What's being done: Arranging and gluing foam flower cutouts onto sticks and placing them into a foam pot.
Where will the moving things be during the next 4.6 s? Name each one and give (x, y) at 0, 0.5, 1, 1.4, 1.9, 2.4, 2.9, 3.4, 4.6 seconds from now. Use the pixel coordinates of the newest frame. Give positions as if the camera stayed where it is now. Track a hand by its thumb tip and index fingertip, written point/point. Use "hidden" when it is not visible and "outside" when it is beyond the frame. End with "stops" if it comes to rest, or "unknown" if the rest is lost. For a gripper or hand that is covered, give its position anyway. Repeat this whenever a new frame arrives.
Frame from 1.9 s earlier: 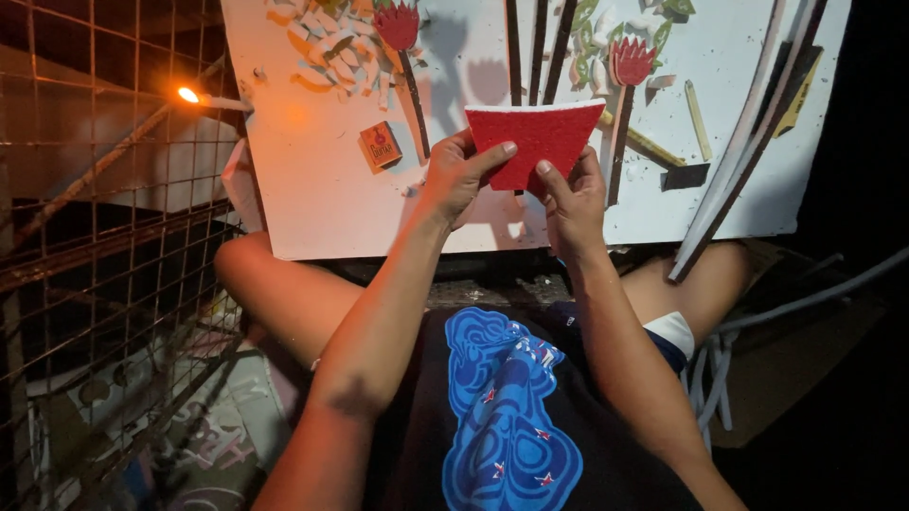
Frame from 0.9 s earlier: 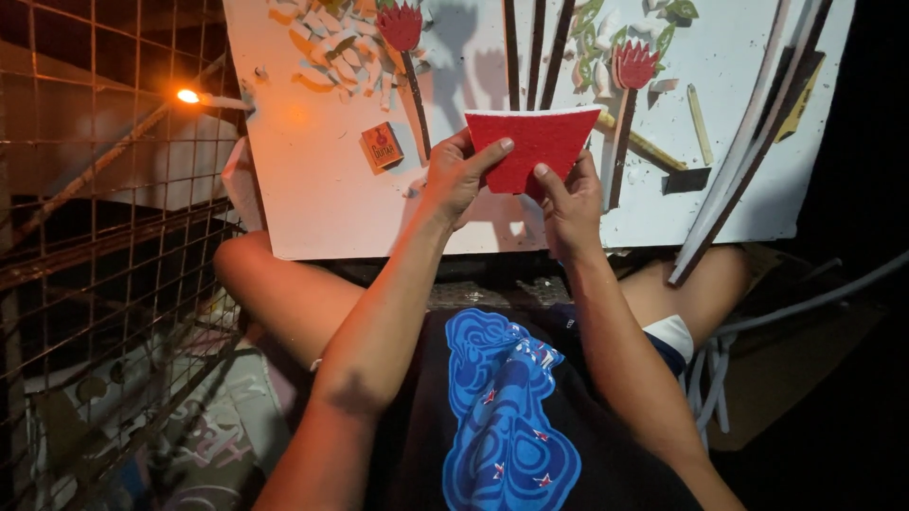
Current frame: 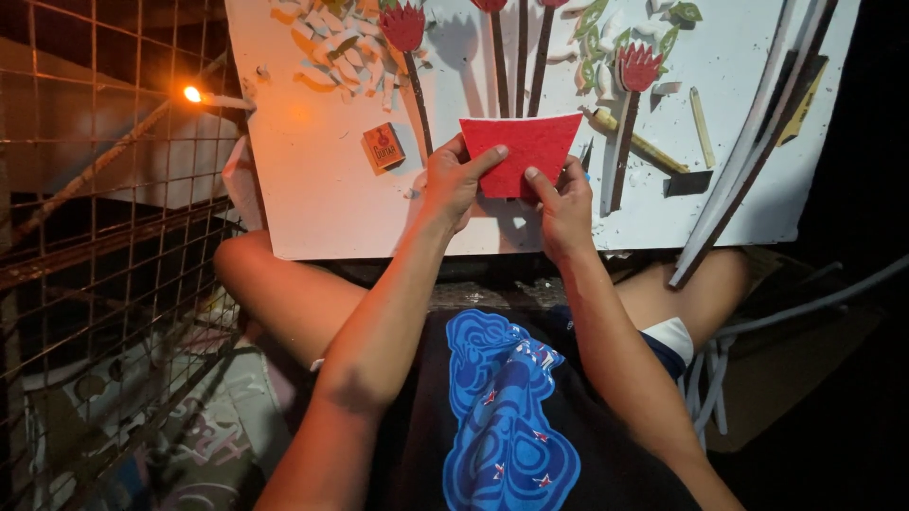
hot glue stick: (702, 128) (702, 128) (702, 128) (702, 128) (702, 128) (702, 128) (762, 128) (271, 142) (217, 121)
right hand: (531, 168)/(545, 160) (530, 168)/(542, 159) (533, 172)/(547, 154) (524, 170)/(538, 153) (547, 170)/(563, 152) (705, 142)/(723, 131) (746, 142)/(747, 150) (299, 161)/(298, 149) (242, 136)/(251, 141)

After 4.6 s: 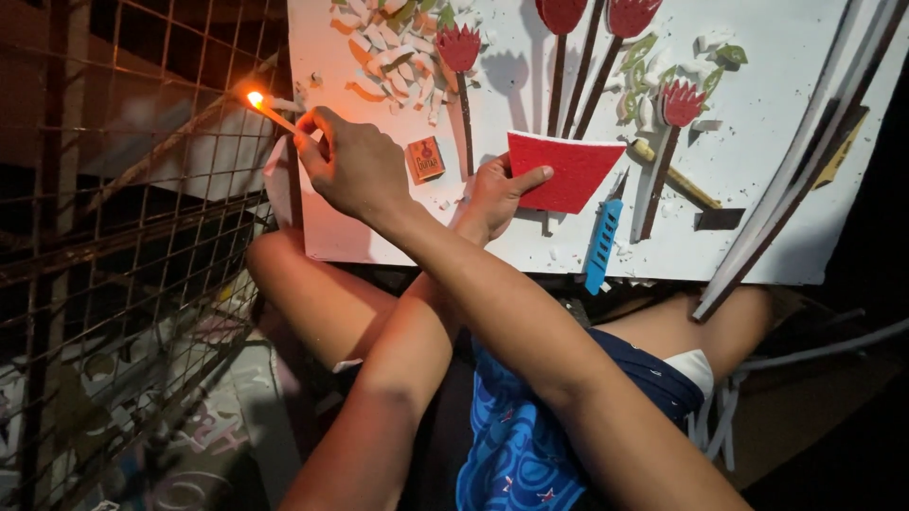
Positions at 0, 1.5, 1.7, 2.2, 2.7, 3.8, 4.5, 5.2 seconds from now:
hot glue stick: (281, 121) (586, 124) (575, 118) (575, 124) (576, 130) (620, 67) (633, 184) (628, 188)
right hand: (303, 137)/(308, 141) (598, 122)/(581, 104) (596, 120)/(569, 102) (599, 116)/(570, 105) (586, 125)/(576, 131) (632, 61)/(630, 60) (586, 175)/(616, 190) (582, 178)/(609, 194)

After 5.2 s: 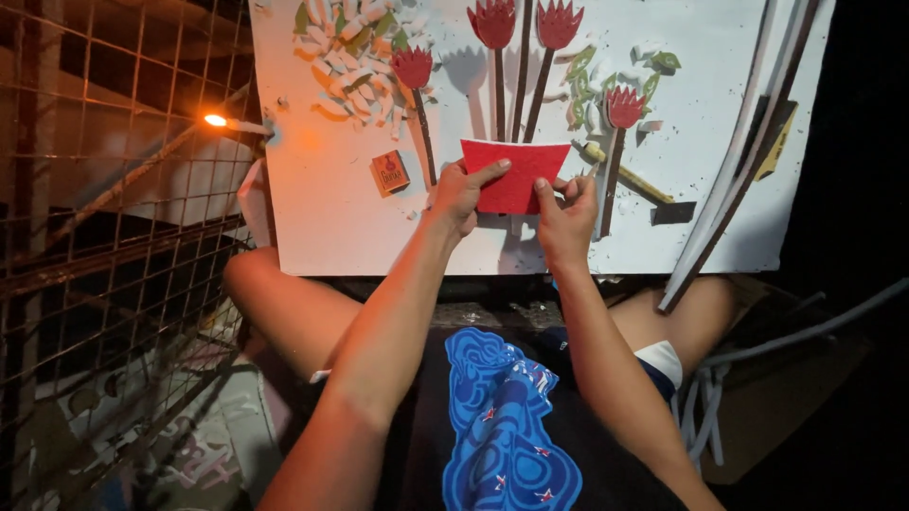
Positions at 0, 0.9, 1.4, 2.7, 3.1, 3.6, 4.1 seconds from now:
red foam pot with flowers: (514, 169) (514, 168) (522, 161) (496, 150) (500, 151) (501, 154) (507, 153)
hot glue stick: (579, 182) (571, 189) (571, 185) hidden (684, 170) hidden hidden
left hand: (510, 162)/(496, 158) (508, 157)/(493, 158) (511, 156)/(497, 142) (482, 157)/(440, 128) (491, 159)/(445, 132) (485, 171)/(494, 139) (495, 188)/(519, 140)
right hand: (543, 178)/(569, 192) (532, 187)/(563, 198) (533, 186)/(569, 194) (524, 217)/(538, 208) (649, 185)/(667, 188) (521, 199)/(542, 204) (504, 206)/(526, 209)

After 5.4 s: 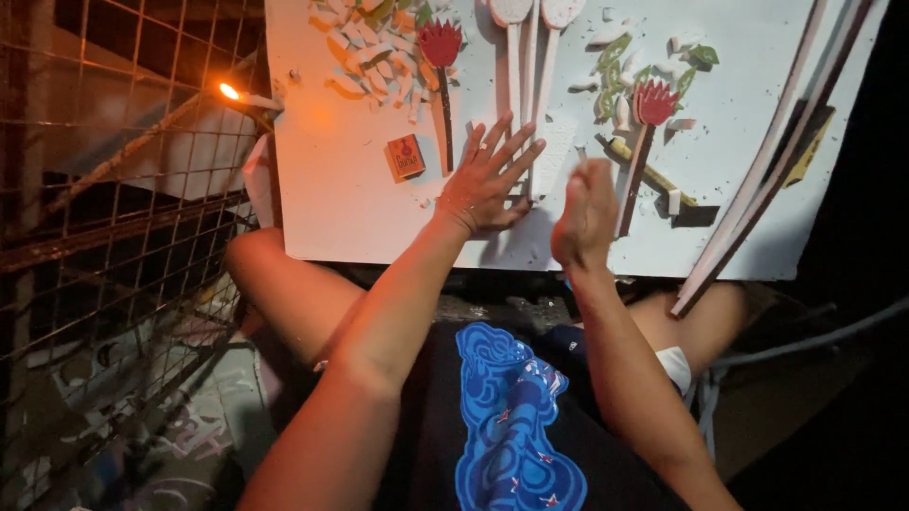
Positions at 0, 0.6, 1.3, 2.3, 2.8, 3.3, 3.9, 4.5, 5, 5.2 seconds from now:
hot glue stick: hidden (262, 111) (252, 110) (267, 105) (591, 158) (555, 181) (558, 189) (638, 178) (709, 168) (734, 164)
right hand: (572, 177)/(573, 186) (283, 137)/(292, 140) (267, 130)/(279, 138) (302, 127)/(302, 125) (593, 180)/(591, 178) (552, 189)/(553, 186) (550, 194)/(548, 176) (551, 205)/(542, 166) (671, 201)/(686, 159) (729, 187)/(745, 161)

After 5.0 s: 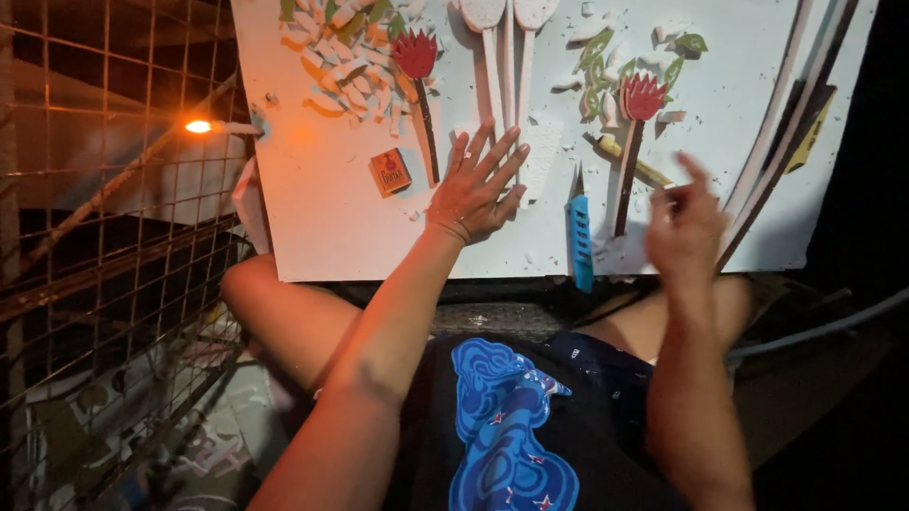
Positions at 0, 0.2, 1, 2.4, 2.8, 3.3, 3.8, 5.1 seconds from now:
red foam pot with flowers: (514, 152) (514, 152) (514, 152) (527, 154) (596, 156) (553, 153) (529, 146) (519, 145)
hot glue stick: (695, 162) (721, 156) (711, 157) stops
left hand: (518, 187)/(530, 144) (524, 190)/(529, 145) (517, 193)/(524, 155) (523, 186)/(525, 148) (516, 182)/(521, 138) (514, 178)/(510, 132) (521, 198)/(532, 132) (526, 191)/(535, 142)
right hand: (661, 198)/(673, 153) (720, 179)/(735, 151) (548, 108)/(554, 110) (543, 176)/(572, 149) (578, 176)/(601, 158) (563, 172)/(567, 155) (555, 163)/(574, 135) (650, 185)/(653, 184)

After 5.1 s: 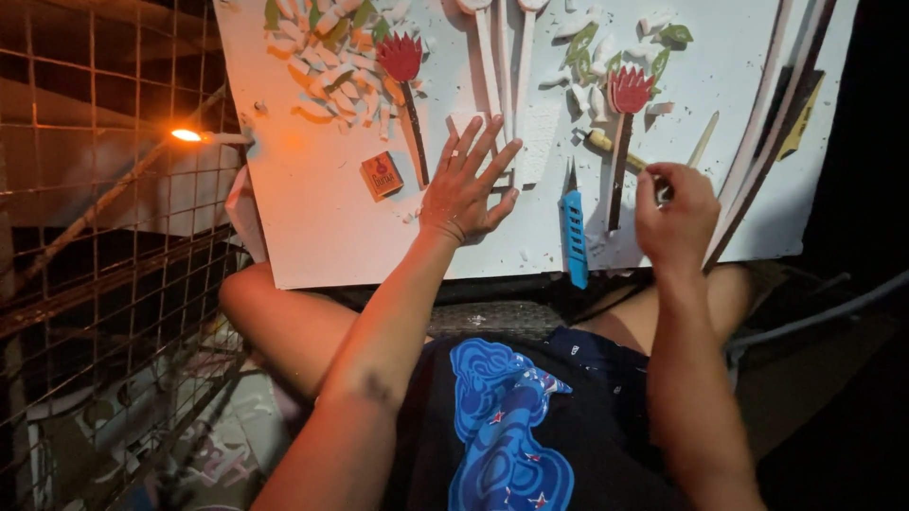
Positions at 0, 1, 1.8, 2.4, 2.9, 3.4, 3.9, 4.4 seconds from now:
blue utility knife: (574, 231) (586, 197) (549, 172) (547, 166) (595, 196) (550, 231) (570, 217) (570, 217)
left hand: (516, 189)/(522, 140) (512, 186)/(522, 141) (513, 189)/(523, 143) (513, 188)/(523, 143) (512, 187)/(525, 141) (502, 177)/(508, 143) (508, 176)/(512, 138) (515, 171)/(510, 137)
right hand: (640, 179)/(643, 177) (598, 206)/(594, 186) (573, 179)/(567, 167) (562, 173)/(560, 167) (607, 212)/(598, 197) (548, 236)/(543, 216) (535, 197)/(548, 183) (539, 158)/(549, 149)

